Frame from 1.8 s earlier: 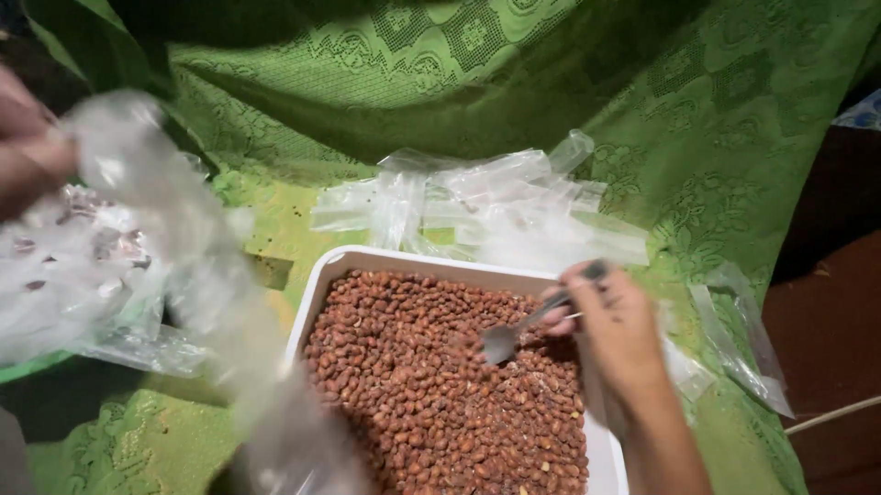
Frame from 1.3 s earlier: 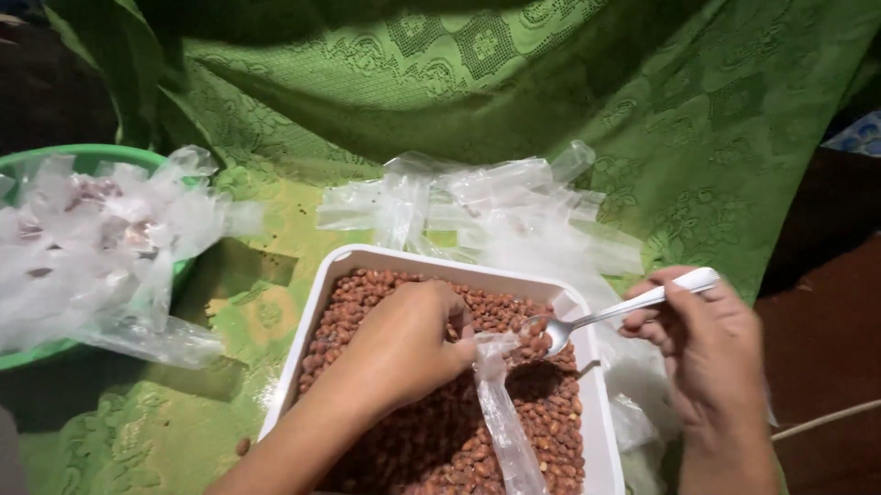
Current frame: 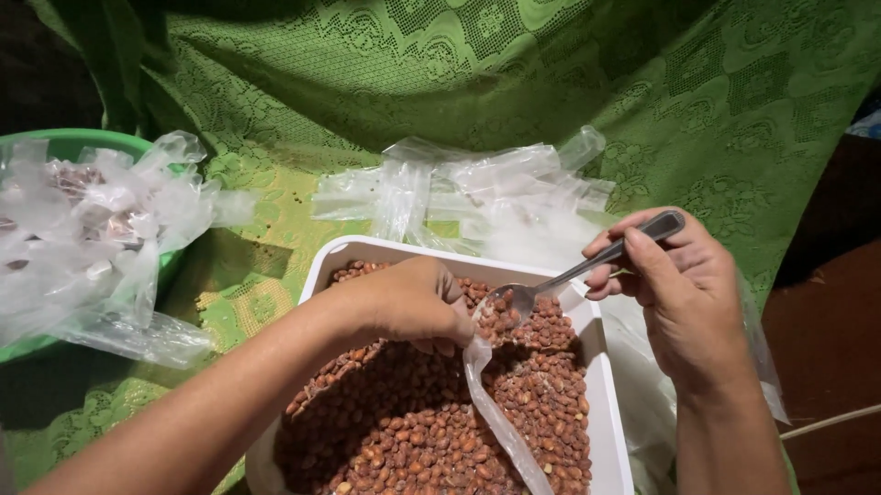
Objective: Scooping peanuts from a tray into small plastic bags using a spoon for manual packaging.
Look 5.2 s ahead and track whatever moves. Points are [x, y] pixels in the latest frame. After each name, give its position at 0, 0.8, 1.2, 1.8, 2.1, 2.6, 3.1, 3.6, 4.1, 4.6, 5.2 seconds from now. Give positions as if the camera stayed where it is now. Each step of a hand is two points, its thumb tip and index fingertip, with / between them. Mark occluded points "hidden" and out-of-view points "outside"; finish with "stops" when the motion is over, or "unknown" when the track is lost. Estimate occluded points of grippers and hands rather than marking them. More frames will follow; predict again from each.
metal spoon: [575, 271] [519, 376] [505, 395] [505, 395] [505, 395] [526, 374] [471, 338] [529, 270] [480, 268] [548, 263] [503, 390]
narrow clear plastic bag: [498, 419] [485, 419] [470, 426] [458, 410] [452, 412] [424, 419] [409, 434] stops
left hand: [474, 349]/[452, 335] [448, 350]/[450, 347] [452, 348]/[439, 351] [447, 348]/[441, 338] [444, 350]/[442, 331] [416, 354]/[416, 357] [415, 377]/[417, 376] [417, 381]/[427, 360] [425, 378]/[436, 360] [425, 379]/[426, 347] [420, 375]/[424, 345]
right hand: [627, 234]/[615, 232] [549, 295]/[537, 262] [475, 348]/[479, 362] [486, 316]/[487, 326] [516, 299]/[518, 299] [515, 304]/[515, 288] [488, 281]/[481, 298] [572, 210]/[563, 216] [522, 216]/[502, 227] [572, 205]/[552, 201] [454, 349]/[450, 360]

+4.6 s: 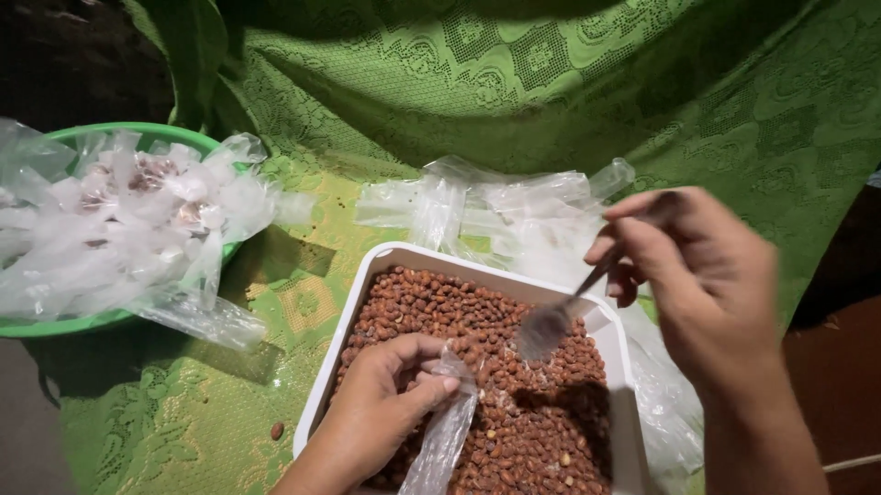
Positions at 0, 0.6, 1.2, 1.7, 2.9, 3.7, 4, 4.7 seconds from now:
metal spoon: [589, 282] [531, 394] stops
narrow clear plastic bag: [443, 433] [444, 433] [450, 430] [447, 417] [470, 371] [557, 189] [572, 199] [497, 233]
left hand: [455, 383]/[456, 353] [451, 379]/[454, 351] [460, 384]/[459, 356] [467, 325]/[459, 338] [487, 233]/[474, 242] [635, 210]/[604, 151] [529, 253]/[539, 279] [444, 226]/[438, 231]
right hand: [616, 232]/[596, 227] [487, 356]/[483, 366] [481, 353]/[486, 361] [498, 334]/[496, 338] [535, 257]/[529, 261] [645, 117]/[647, 127] [668, 187]/[633, 190] [552, 226]/[539, 269]

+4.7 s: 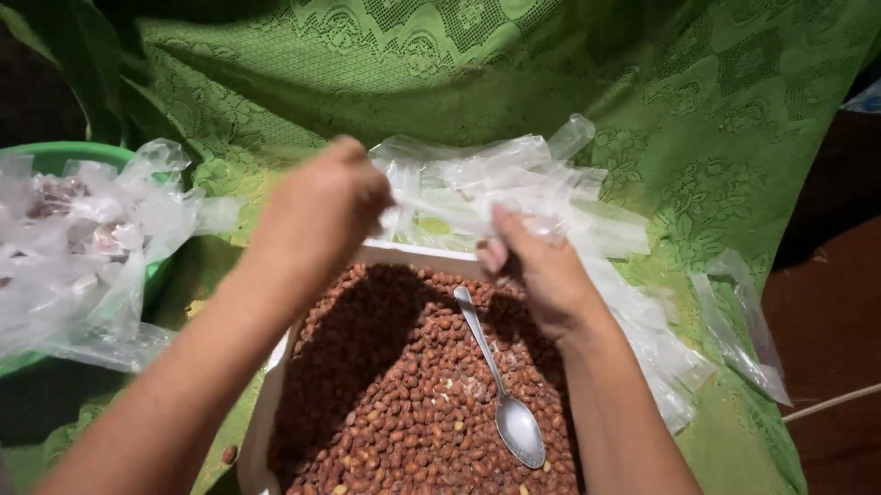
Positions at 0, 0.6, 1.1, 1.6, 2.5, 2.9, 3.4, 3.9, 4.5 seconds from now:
metal spoon: [497, 378] [497, 378] [497, 378] [497, 378] [505, 370] [517, 408] [517, 408] [502, 385] [514, 368]
narrow clear plastic bag: [443, 213] [420, 225] [435, 278] [102, 233] hidden hidden hidden hidden hidden
narrow clear plastic bag: hidden hidden hidden hidden [480, 208] [489, 274] [443, 335] [432, 379] [425, 398]
left hand: [387, 212]/[382, 218] [419, 206]/[419, 208] [426, 280]/[424, 281] [99, 248]/[62, 269] [458, 212]/[460, 212] [443, 310]/[444, 303] [451, 301]/[455, 286] [425, 359]/[417, 363] [392, 377]/[393, 371]
right hand: [499, 198]/[491, 246] [433, 255]/[439, 283] [434, 255]/[439, 287] [481, 411]/[488, 398] [494, 437]/[499, 434] [508, 320]/[475, 302] [431, 326]/[426, 345] [473, 340]/[473, 310] [520, 311]/[515, 329]

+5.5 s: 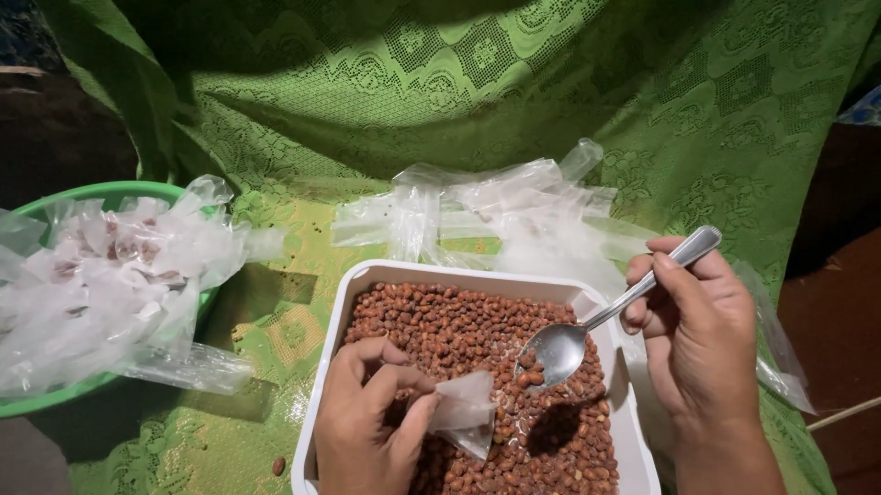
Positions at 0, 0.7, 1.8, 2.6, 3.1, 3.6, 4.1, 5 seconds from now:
metal spoon: [613, 308] [524, 406] stops
narrow clear plastic bag: [464, 411] [465, 405] [465, 408] [470, 398] [482, 394] [490, 411] [482, 428] [462, 427]
left hand: [430, 390]/[427, 383] [429, 394]/[434, 391] [433, 389]/[440, 383] [470, 414]/[472, 394] [498, 417]/[493, 376] [475, 436]/[475, 404] [463, 447]/[477, 405] [444, 430]/[440, 430]
right hand: [657, 258]/[654, 250] [511, 352]/[497, 342] [485, 382]/[484, 385] [486, 382]/[488, 387] [502, 414]/[506, 417] [524, 443]/[518, 439] [501, 460]/[487, 460] [470, 451]/[471, 429]

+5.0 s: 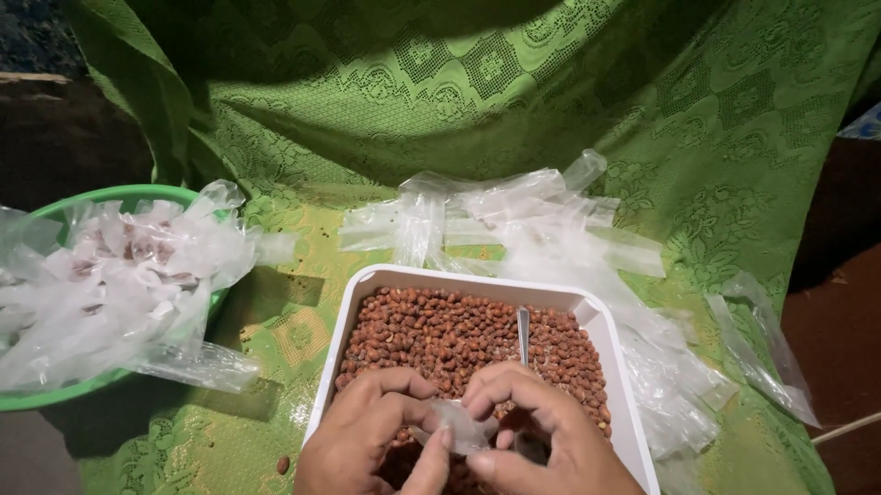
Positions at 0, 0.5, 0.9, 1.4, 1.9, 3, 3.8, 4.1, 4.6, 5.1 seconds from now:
metal spoon: [524, 364] [524, 364] [524, 394] [519, 394] [532, 386] [542, 320] [551, 327] [554, 343] [560, 338] [552, 316]
narrow clear plastic bag: [460, 426] [466, 410] [434, 386] [425, 398] [418, 408] [328, 440] [325, 449] stops
left hand: [442, 429]/[439, 429] [436, 432]/[436, 435] [378, 365]/[385, 361] [373, 376]/[374, 377] [438, 399]/[428, 407] [448, 394]/[440, 415] [450, 386]/[449, 406] [450, 379]/[449, 401] [449, 386]/[443, 408] [448, 390]/[446, 410]
right hand: [467, 450]/[469, 429] [515, 374]/[511, 377] [510, 340]/[525, 313] [511, 331]/[516, 302] [508, 339]/[506, 312] [581, 266]/[570, 263] [581, 314]/[557, 310] [563, 295]/[549, 296] [589, 273]/[573, 283] [584, 294]/[562, 287]

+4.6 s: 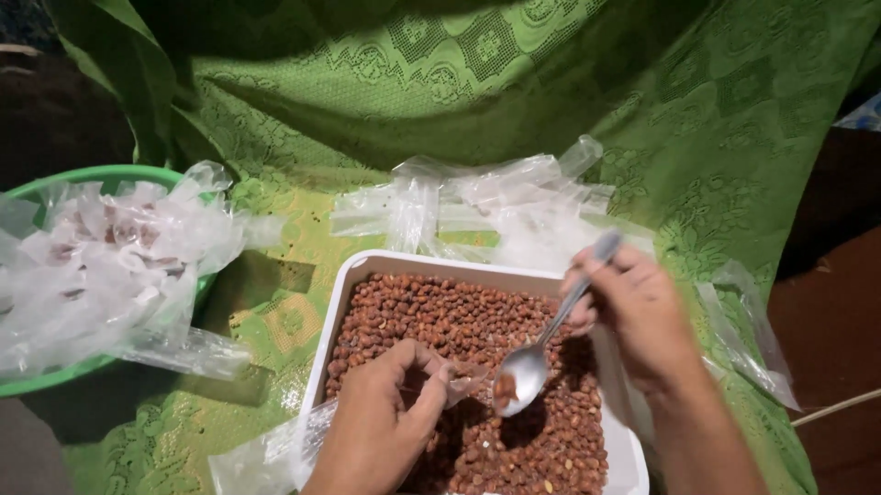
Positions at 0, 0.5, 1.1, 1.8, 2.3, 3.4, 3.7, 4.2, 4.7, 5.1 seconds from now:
metal spoon: [555, 325] [551, 302] [515, 383] [521, 395] stops
narrow clear plastic bag: [317, 430] [314, 430] [315, 429] [464, 358] [517, 292] [509, 277] [514, 275] [500, 295] [472, 254] [476, 255]
left hand: [443, 373]/[437, 394] [443, 376]/[440, 396] [444, 372]/[447, 390] [429, 331]/[446, 328] [519, 354]/[524, 342] [484, 300]/[471, 334] [482, 312]/[461, 322] [516, 274]/[514, 269] [471, 229]/[471, 230] [466, 258]/[474, 245]
right hand: [585, 260]/[569, 270] [582, 280]/[560, 273] [484, 382]/[484, 382] [539, 272]/[530, 278] [571, 227]/[571, 246] [529, 223]/[523, 245] [574, 205]/[547, 235] [490, 243]/[499, 273] [485, 264]/[476, 271] [511, 244]/[509, 244]

